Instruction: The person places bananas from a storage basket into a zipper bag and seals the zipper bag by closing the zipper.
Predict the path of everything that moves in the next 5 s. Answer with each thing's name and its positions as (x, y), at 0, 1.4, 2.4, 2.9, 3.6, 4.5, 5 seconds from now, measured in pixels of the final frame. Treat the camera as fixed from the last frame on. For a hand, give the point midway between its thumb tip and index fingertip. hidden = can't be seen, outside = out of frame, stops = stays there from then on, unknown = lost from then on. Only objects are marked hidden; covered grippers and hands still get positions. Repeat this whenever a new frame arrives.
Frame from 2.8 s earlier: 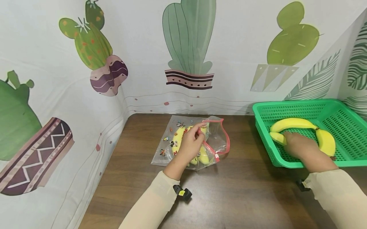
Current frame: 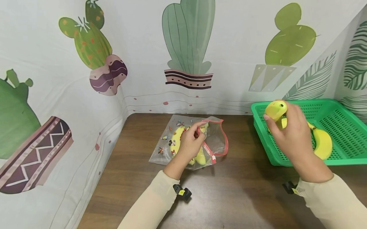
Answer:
yellow banana: (276, 111) (247, 121) (227, 130) (220, 135) (212, 141) (207, 147) (205, 150)
left hand: (206, 128) (206, 127) (208, 128) (208, 128) (210, 130) (217, 135) (218, 134)
right hand: (274, 110) (246, 121) (231, 128) (224, 133) (215, 138) (211, 147) (211, 151)

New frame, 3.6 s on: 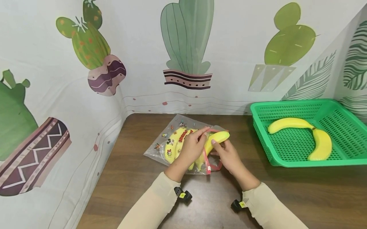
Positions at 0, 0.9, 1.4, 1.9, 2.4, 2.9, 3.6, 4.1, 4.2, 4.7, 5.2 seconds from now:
yellow banana: (211, 141) (206, 148) (205, 150) (202, 153) (196, 150) (191, 149) (189, 150) hidden hidden hidden hidden
left hand: (210, 130) (217, 135) (217, 135) (218, 136) (218, 136) (220, 137) (219, 137) (215, 134) (214, 133) (211, 132) (209, 130)
right hand: (214, 139) (211, 147) (210, 152) (209, 154) (209, 154) (206, 154) (205, 156) (204, 157) (204, 157) (206, 154) (212, 147)

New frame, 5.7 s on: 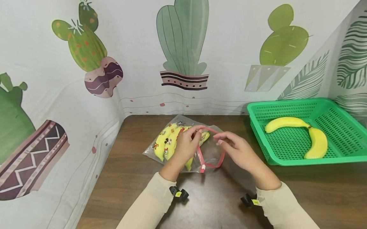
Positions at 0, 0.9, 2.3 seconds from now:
right hand: (218, 140) (242, 126) (279, 124)

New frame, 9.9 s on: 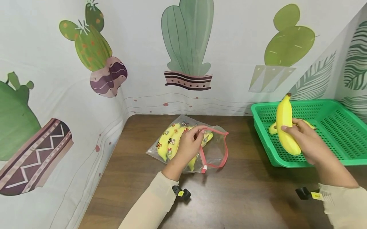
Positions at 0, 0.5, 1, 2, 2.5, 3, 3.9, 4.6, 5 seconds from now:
yellow banana: (284, 125) (276, 128) (266, 135) (246, 140) (236, 138) (232, 136) (222, 142) (215, 147) (212, 150)
right hand: (286, 125) (277, 128) (265, 134) (245, 136) (237, 138) (233, 138) (226, 141) (225, 143) (223, 144)

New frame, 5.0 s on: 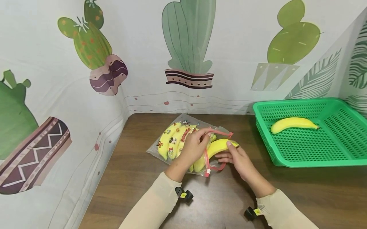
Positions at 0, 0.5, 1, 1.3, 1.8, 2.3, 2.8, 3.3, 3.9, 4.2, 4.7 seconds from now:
yellow banana: (213, 149) (210, 151) (209, 151) stops
left hand: (214, 132) (216, 134) (217, 134) (217, 133) (216, 134) (217, 135) (217, 135) (218, 136) (212, 140) stops
right hand: (225, 144) (221, 146) (222, 148) (219, 151) (215, 156) (214, 158) (215, 157) (212, 156) (214, 155) (215, 155) (217, 154)

